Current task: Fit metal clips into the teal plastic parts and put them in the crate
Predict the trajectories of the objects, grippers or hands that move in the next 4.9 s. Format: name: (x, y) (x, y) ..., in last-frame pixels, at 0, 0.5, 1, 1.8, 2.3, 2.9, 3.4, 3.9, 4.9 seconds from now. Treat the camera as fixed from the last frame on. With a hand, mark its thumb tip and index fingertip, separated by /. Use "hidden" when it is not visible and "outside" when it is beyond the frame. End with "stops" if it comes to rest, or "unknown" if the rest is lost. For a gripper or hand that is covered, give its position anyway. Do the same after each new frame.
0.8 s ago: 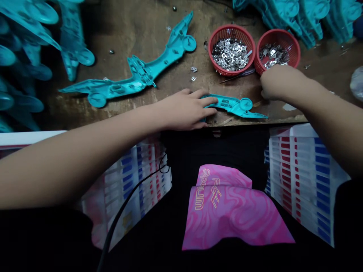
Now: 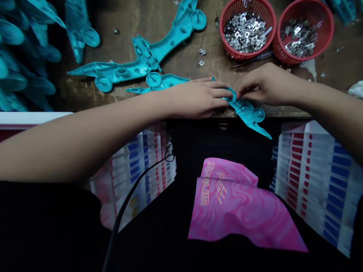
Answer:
teal plastic part: (205, 92) (205, 92) (202, 91) (210, 95) (207, 93) (210, 94) (207, 95) (207, 96) (189, 98)
thin dark screwdriver: (252, 60) (252, 60) (252, 60) hidden hidden hidden (258, 64) (256, 63) (254, 71)
left hand: (215, 114)/(229, 110) (216, 114)/(227, 112) (213, 113)/(235, 103) (213, 115)/(228, 97) (214, 116)/(234, 88) (217, 115)/(230, 87) (215, 115)/(230, 88) (213, 114)/(231, 86) (210, 102)/(225, 92)
right hand: (241, 95)/(235, 100) (240, 97)/(232, 101) (268, 73)/(261, 70) (250, 96)/(243, 94) (249, 98)/(241, 97) (250, 99)/(250, 99) (242, 85)/(242, 82) (240, 85)/(241, 83) (233, 112)/(230, 90)

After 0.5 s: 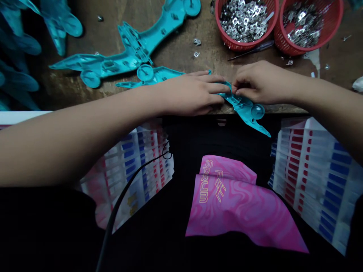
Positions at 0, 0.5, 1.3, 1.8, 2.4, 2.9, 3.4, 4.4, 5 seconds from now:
teal plastic part: (201, 86) (198, 86) (207, 90) (204, 88) (207, 89) (204, 90) (204, 91) (184, 93) (209, 86)
thin dark screwdriver: (252, 51) (252, 51) hidden hidden hidden (259, 56) (255, 57) (306, 26) (306, 26)
left hand: (213, 111)/(225, 108) (210, 110)/(233, 98) (211, 112)/(226, 92) (212, 113)/(232, 82) (214, 111)/(228, 81) (212, 111)/(228, 82) (211, 110)/(229, 80) (206, 97)/(223, 87) (183, 54)/(192, 35)
right hand: (238, 92)/(230, 97) (268, 66)/(261, 62) (249, 90)/(242, 89) (248, 92)/(240, 92) (249, 94)/(249, 94) (240, 79)/(240, 76) (238, 78)/(240, 77) (231, 108)/(228, 84) (249, 98)/(240, 68)

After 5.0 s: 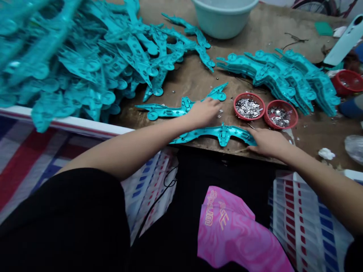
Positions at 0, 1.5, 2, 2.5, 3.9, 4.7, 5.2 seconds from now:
teal plastic part: (222, 134) hidden (233, 132) (226, 130) (229, 132) (229, 134) (228, 131)
teal plastic part: (186, 108) (204, 77) hidden hidden hidden hidden hidden
left hand: (213, 115)/(220, 108) (205, 139)/(215, 133) (213, 132)/(215, 126) (208, 133)/(207, 127) (218, 143)/(230, 119) (220, 149)/(233, 131) (215, 134)/(216, 126)

